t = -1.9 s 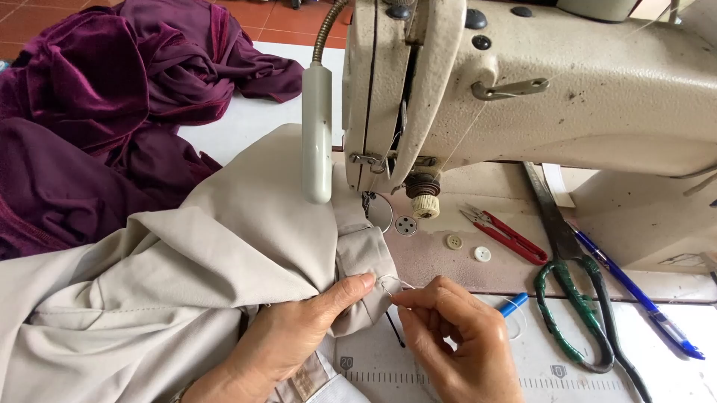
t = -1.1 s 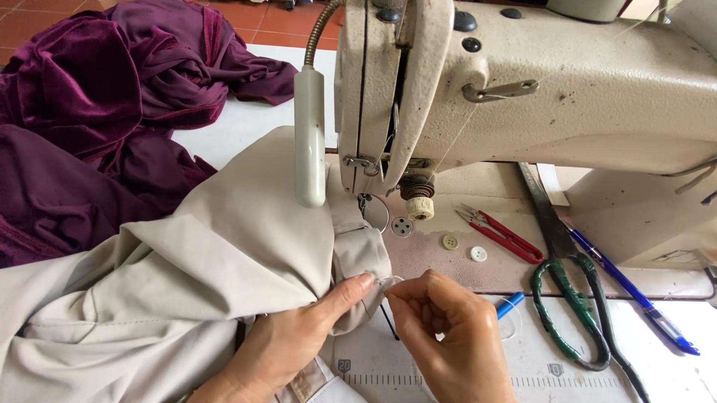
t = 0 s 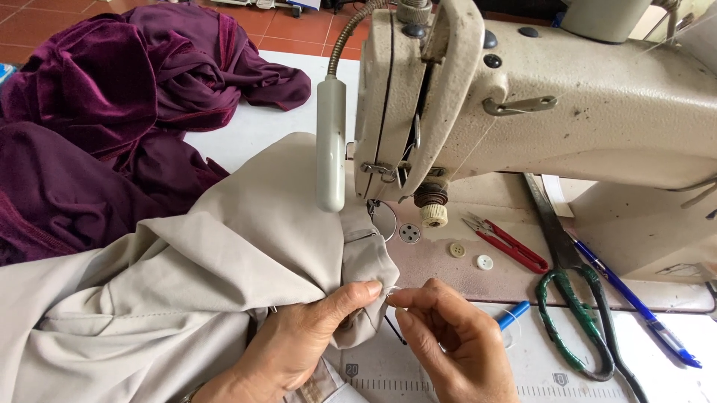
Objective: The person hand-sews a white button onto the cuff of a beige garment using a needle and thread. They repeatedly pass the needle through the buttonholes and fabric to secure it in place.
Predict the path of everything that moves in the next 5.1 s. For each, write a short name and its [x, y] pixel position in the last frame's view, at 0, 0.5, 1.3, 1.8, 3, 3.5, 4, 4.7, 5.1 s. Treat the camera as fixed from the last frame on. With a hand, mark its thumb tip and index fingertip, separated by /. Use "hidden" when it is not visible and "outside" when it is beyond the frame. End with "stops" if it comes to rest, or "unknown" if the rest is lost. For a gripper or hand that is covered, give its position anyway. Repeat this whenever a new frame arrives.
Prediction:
left hand: [378, 281]/[388, 283] [370, 284]/[361, 312] [380, 286]/[360, 318] [375, 286]/[352, 314] [375, 287]/[367, 285] [377, 288]/[371, 289] unknown
right hand: [401, 315]/[387, 302] [399, 315]/[388, 306] [396, 308]/[393, 315] [398, 310]/[398, 322] [400, 309]/[403, 323] [400, 308]/[402, 322] [393, 301]/[403, 315] unknown

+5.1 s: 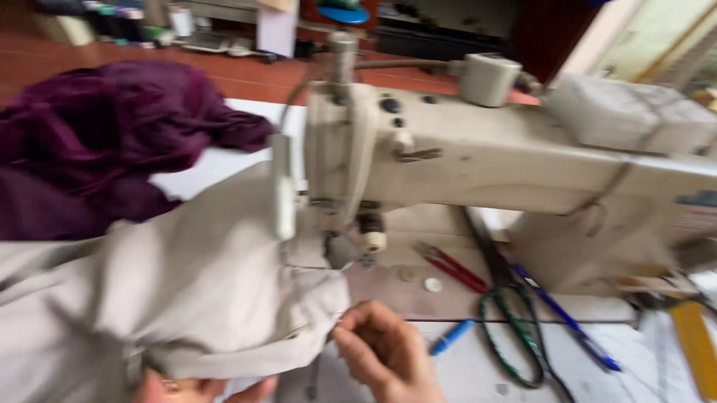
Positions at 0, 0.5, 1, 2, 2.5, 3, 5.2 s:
right hand: [338, 334]/[343, 337] [333, 362]/[333, 362] [328, 368]/[336, 373] unknown

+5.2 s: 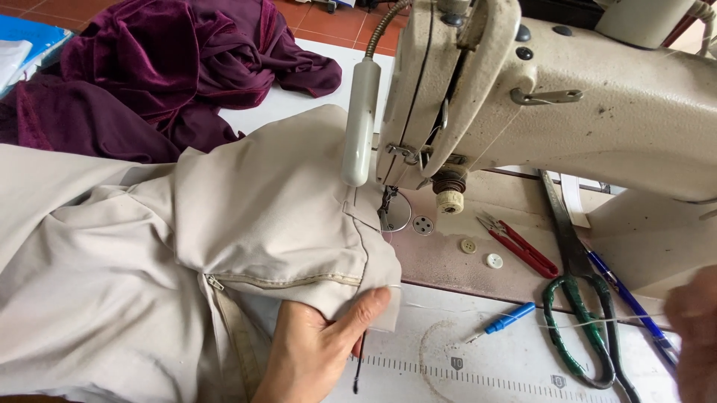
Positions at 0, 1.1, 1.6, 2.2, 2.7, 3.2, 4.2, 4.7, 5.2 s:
beige trousers: [205, 246] [192, 256] [201, 250] stops
white button: [494, 261] [494, 261] [505, 263] [501, 274] [367, 313] [362, 312] [373, 307] [383, 292] [370, 290]
sewing needle with white thread: hidden [578, 327] [592, 298] [587, 301] [444, 291] [370, 301] [362, 297] hidden hidden
left hand: [383, 292]/[379, 279] [362, 303]/[359, 299] [509, 277]/[503, 273] [522, 287]/[516, 277] [367, 316]/[376, 293] [352, 313]/[364, 298] [367, 308]/[351, 307] [378, 298]/[372, 294] [361, 289]/[372, 292]
right hand: [713, 307]/[687, 307] [591, 303]/[580, 294] [606, 307]/[599, 297] [602, 306]/[592, 301] [458, 310]/[453, 304] [385, 306]/[372, 306] [389, 316]/[374, 296] [459, 270]/[456, 287] unknown

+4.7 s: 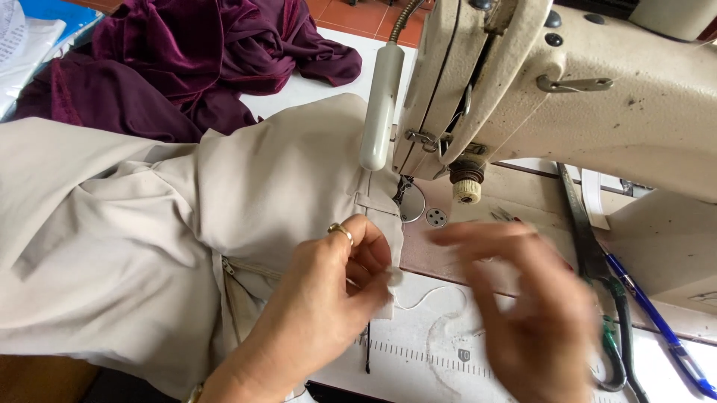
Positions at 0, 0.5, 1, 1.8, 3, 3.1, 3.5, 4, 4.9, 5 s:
white button: [393, 276] [380, 275] [380, 277] [380, 281] [398, 288] [396, 289] [398, 297] [391, 298] [405, 285] [404, 285]
sewing needle with white thread: hidden hidden hidden [394, 280] [406, 287] [405, 287] [404, 288] [400, 298] [414, 291] [414, 291]
left hand: [388, 281]/[382, 275] [371, 273]/[382, 276] [371, 277]/[379, 272] [372, 281]/[381, 274] [375, 293]/[383, 277] [380, 292]/[398, 280] [395, 294]/[398, 281] [392, 293]/[389, 292] [375, 295]/[383, 268] [375, 294]/[382, 266]

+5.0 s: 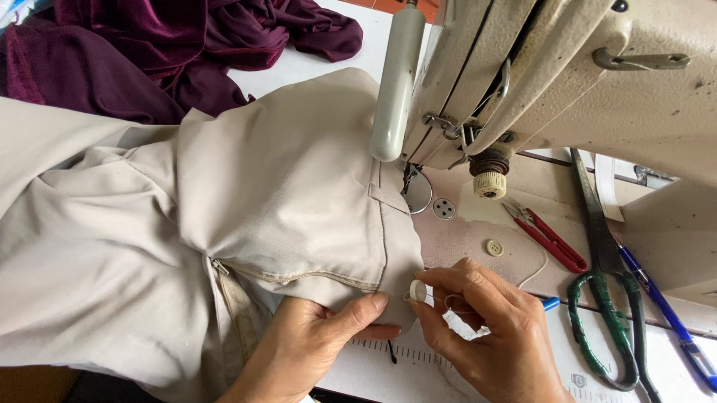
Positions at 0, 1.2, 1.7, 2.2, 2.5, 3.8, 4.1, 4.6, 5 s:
white button: [418, 291] [402, 299] [402, 300] [399, 300] [398, 299] [392, 298] stops
left hand: [383, 299]/[389, 266] [385, 300]/[394, 296] [381, 298]/[387, 295] [397, 303]/[402, 290] [398, 300]/[396, 285] [387, 302]/[372, 297] [386, 305]/[373, 299] [384, 306]/[374, 310] [387, 308]/[369, 316]
right hand: [414, 306]/[420, 283] [397, 309]/[408, 285] [399, 309]/[408, 284] [395, 312]/[405, 287] [390, 312]/[404, 284] [716, 240]/[697, 233] unknown

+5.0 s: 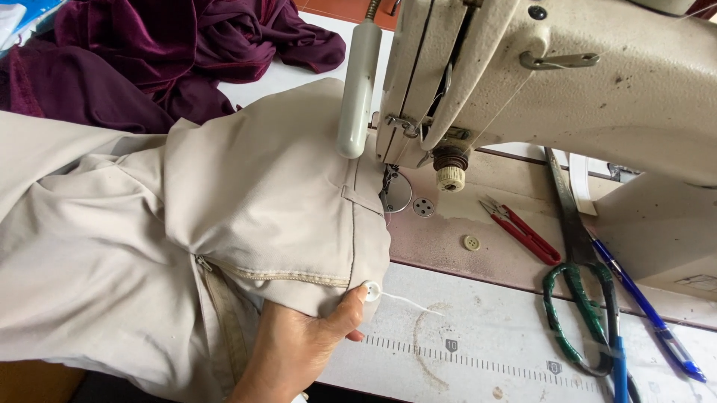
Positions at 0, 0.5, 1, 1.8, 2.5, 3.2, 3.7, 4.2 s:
white button: [371, 291] [372, 291] [372, 292] [370, 294] [368, 289] [356, 287] [345, 291] [346, 293]
sewing needle with white thread: hidden [385, 310] [379, 304] [375, 300] [376, 298] hidden hidden hidden
left hand: [365, 296]/[350, 304] [366, 296]/[356, 293] [366, 295]/[354, 284] [365, 282]/[342, 245] [365, 280]/[331, 242] [344, 283]/[327, 251] [331, 286]/[347, 277] [337, 286]/[348, 284]

